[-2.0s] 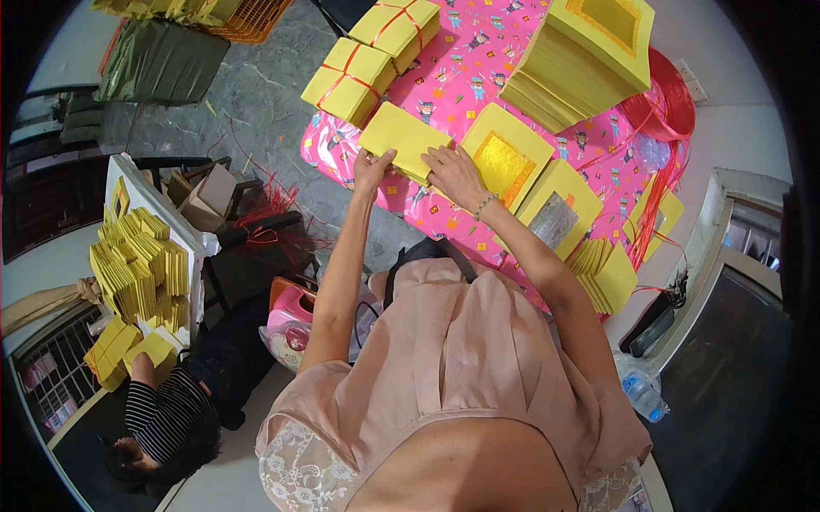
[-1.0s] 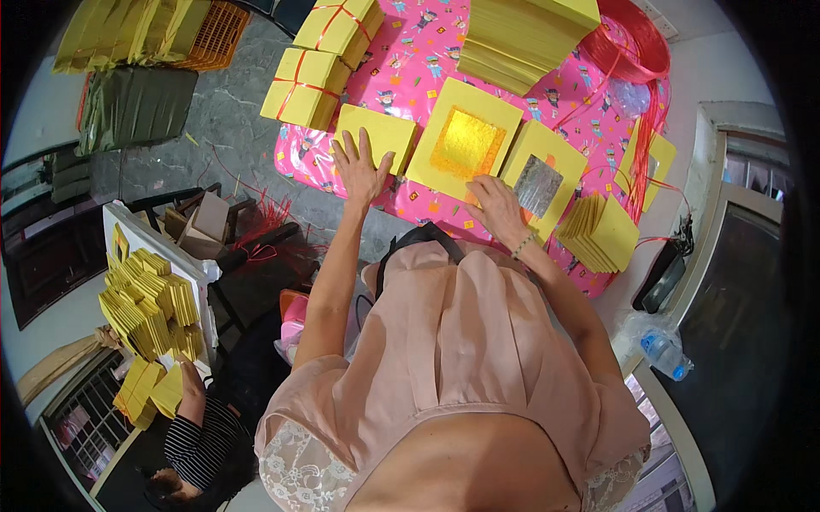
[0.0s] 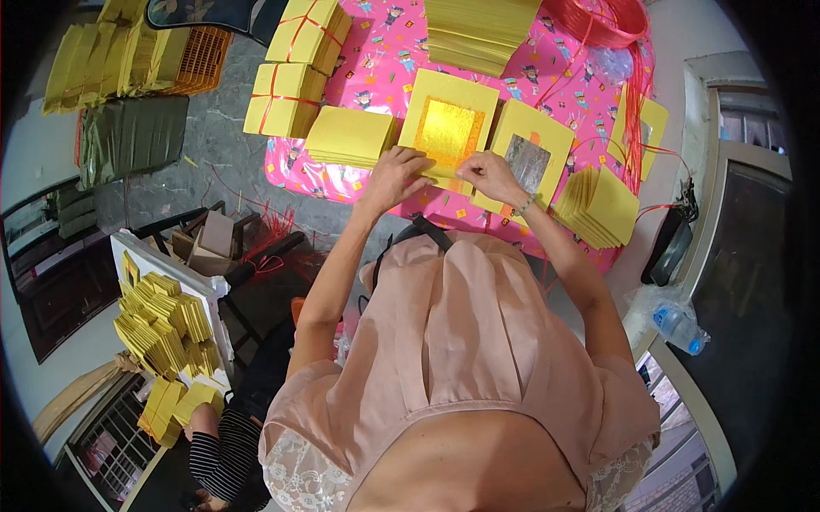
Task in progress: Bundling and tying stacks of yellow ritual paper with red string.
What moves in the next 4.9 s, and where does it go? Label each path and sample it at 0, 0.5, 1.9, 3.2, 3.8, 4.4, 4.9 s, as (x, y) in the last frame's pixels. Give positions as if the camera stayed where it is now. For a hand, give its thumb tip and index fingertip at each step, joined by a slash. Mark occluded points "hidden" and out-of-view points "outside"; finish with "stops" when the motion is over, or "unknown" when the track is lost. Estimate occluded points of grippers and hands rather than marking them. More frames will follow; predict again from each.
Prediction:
yellow paper sheet with gold foil: (448, 129) (448, 112) (454, 100) stops
left hand: (430, 182)/(429, 159) (442, 163)/(440, 131) (458, 161)/(460, 127) (458, 162)/(460, 131) (447, 163)/(430, 121) (446, 163)/(444, 128) (436, 130)/(420, 102)
right hand: (458, 174)/(465, 177) (473, 121)/(480, 126) (451, 96)/(455, 82) (466, 157)/(464, 128) (452, 174)/(467, 132) (451, 174)/(460, 135) (468, 140)/(464, 114)

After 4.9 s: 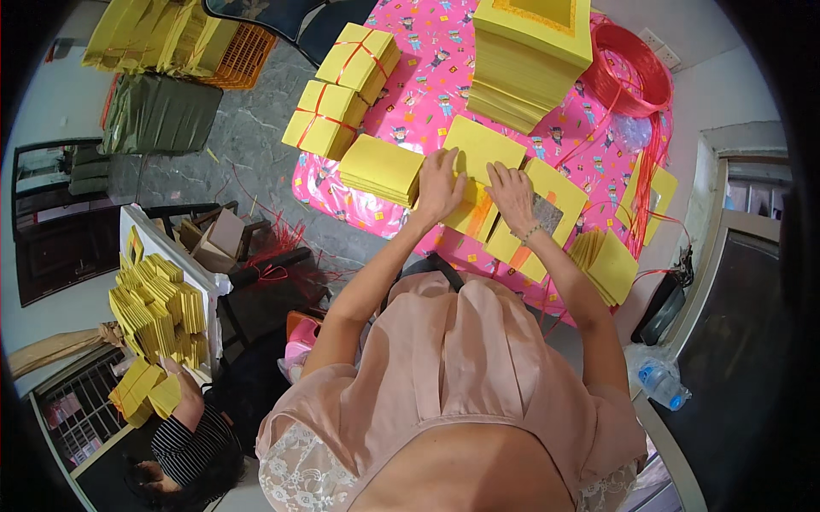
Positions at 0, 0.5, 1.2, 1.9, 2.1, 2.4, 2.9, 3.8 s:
yellow paper sheet with gold foil: (483, 151) (471, 149) (384, 165) stops
yellow paper sheet with gold foil: hidden hidden (472, 177) (472, 177) (472, 177) (471, 178) (474, 177) (480, 155)
left hand: (463, 176)/(453, 147) (457, 159)/(437, 148) (372, 175)/(354, 171) (394, 185)/(373, 163) (398, 184)/(374, 161) (395, 178)/(372, 155) (425, 197)/(417, 171) (479, 210)/(491, 176)
right hand: (490, 189)/(491, 165) (480, 187)/(479, 171) (490, 223)/(486, 213) (476, 241)/(482, 226) (479, 236)/(486, 232) (482, 224)/(485, 224) (482, 223)/(487, 227) (514, 148)/(517, 155)

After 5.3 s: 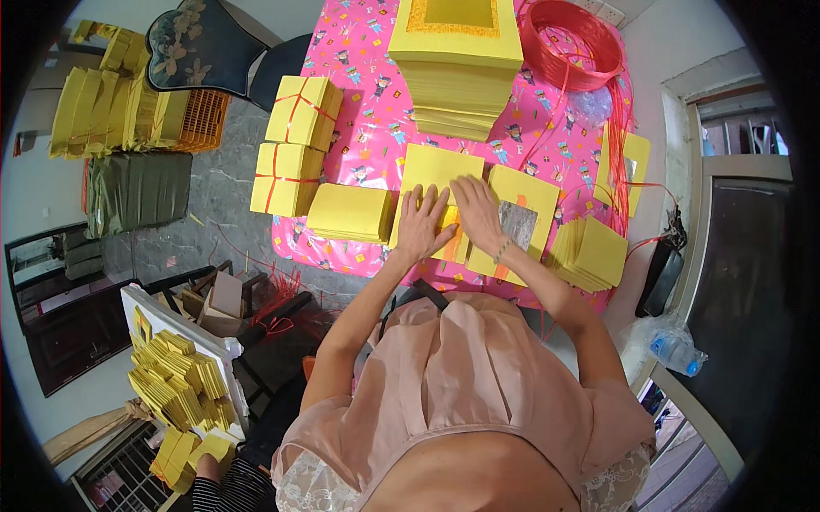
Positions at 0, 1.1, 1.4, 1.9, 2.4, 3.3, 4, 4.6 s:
yellow paper sheet with gold foil: (442, 173) (444, 174) (445, 172) (442, 172) (436, 168) (352, 208) stops
left hand: (455, 227)/(446, 190) (450, 234)/(430, 193) (451, 230)/(428, 189) (442, 215)/(421, 194) (421, 177)/(414, 175) (341, 222)/(330, 222) unknown
right hand: (461, 204)/(455, 180) (448, 243)/(453, 202) (452, 239)/(456, 199) (463, 208)/(457, 184) (462, 201)/(454, 184) (387, 236)/(373, 223) (429, 245)/(423, 227) (449, 258)/(450, 246)

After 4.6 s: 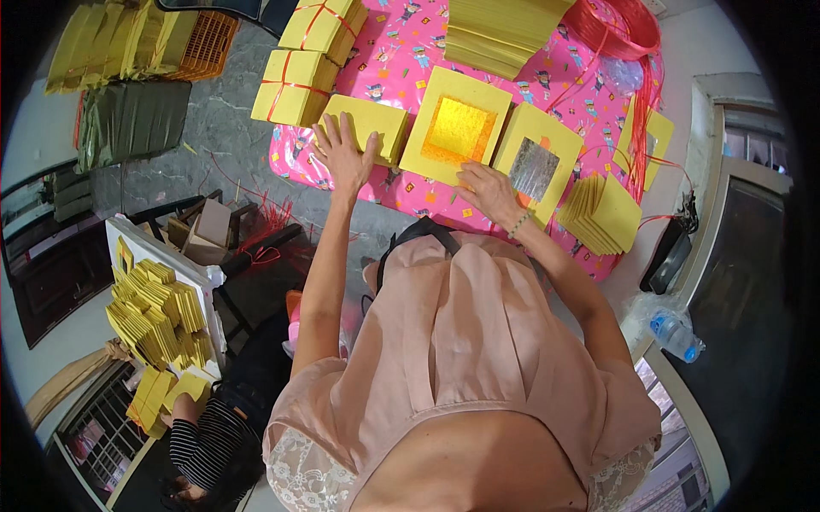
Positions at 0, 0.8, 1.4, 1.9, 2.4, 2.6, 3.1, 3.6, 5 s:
yellow paper sheet with gold foil: (456, 129) (460, 129) (460, 126) (464, 116) (466, 102) stops
left hand: (378, 136)/(343, 113) (439, 173)/(441, 164) (438, 169)/(440, 164) (444, 161)/(443, 154) (470, 150)/(480, 118) (470, 150)/(478, 117) (470, 152)/(475, 119) (466, 154)/(470, 120) (467, 158)/(470, 125)
right hand: (461, 190)/(463, 177) (459, 168)/(468, 171) (458, 166)/(467, 169) (466, 163)/(469, 155) (486, 92)/(491, 85) (477, 91)/(482, 78) (465, 94)/(467, 77) (463, 95)/(467, 79) (487, 143)/(499, 122)

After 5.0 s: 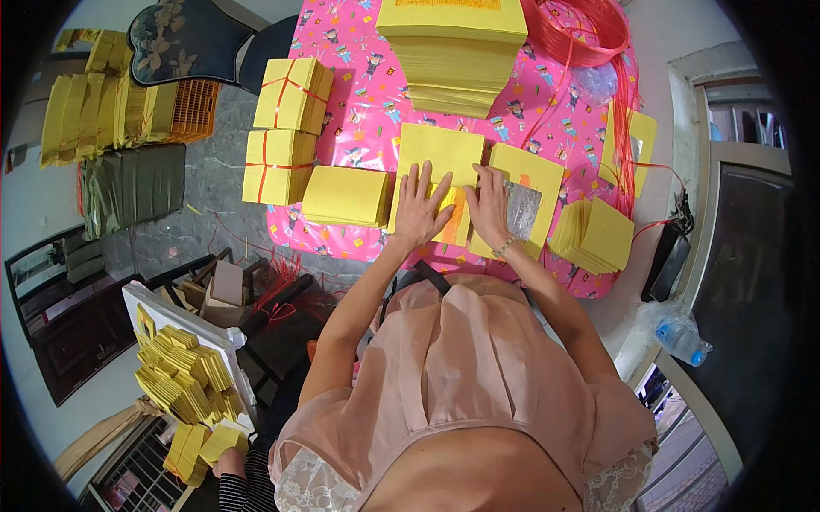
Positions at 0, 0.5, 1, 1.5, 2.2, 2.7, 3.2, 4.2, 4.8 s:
yellow paper sheet with gold foil: (441, 154) (441, 154) (441, 153) (442, 152) (440, 151) (443, 147) (409, 149) (347, 189) hidden
left hand: (452, 207)/(449, 174) (452, 207)/(454, 177) (453, 207)/(454, 175) (446, 208)/(420, 170) (446, 202)/(416, 165) (437, 185)/(412, 158) (393, 159)/(379, 152) (343, 202)/(331, 199) (357, 199)/(361, 200)
right hand: (468, 189)/(476, 166) (473, 183)/(479, 163) (459, 210)/(463, 180) (449, 227)/(460, 185) (450, 204)/(447, 174) (458, 176)/(459, 167) (420, 180)/(414, 166) (366, 197)/(359, 170) (373, 198)/(362, 165)

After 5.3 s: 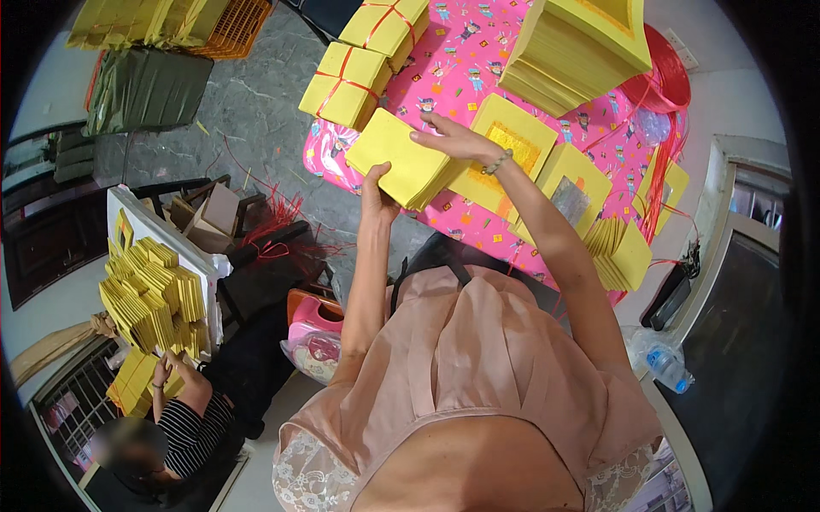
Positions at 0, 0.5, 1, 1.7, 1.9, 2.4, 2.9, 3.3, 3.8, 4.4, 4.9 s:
stack of folded yellow papers: (406, 160) (481, 154) (554, 172) (656, 232) (647, 248) (635, 248) (619, 249) (615, 252) (606, 242) (588, 239) (594, 242)
stack of folded yellow papers: (619, 253) (619, 253) (619, 253) (619, 253) (619, 253) (619, 253) (619, 253) (590, 266) (588, 262) (601, 268) (605, 271)
left hand: (387, 163)/(392, 152) (444, 137)/(464, 133) (523, 146)/(538, 140) (660, 215)/(651, 214) (656, 236)/(646, 235) (643, 240)/(633, 236) (626, 243)/(616, 241) (626, 249)/(619, 241) (620, 242)/(607, 237) (601, 237)/(593, 238) (599, 235)/(590, 233)
right hand: (412, 137)/(421, 116) (506, 122)/(482, 117) (588, 147)/(562, 132) (662, 270)/(652, 246) (634, 288)/(630, 269) (619, 279)/(618, 265) (605, 280)/(606, 267) (591, 273)/(581, 258) (589, 269)/(576, 247) (593, 258)/(587, 249) (603, 267)/(597, 256)

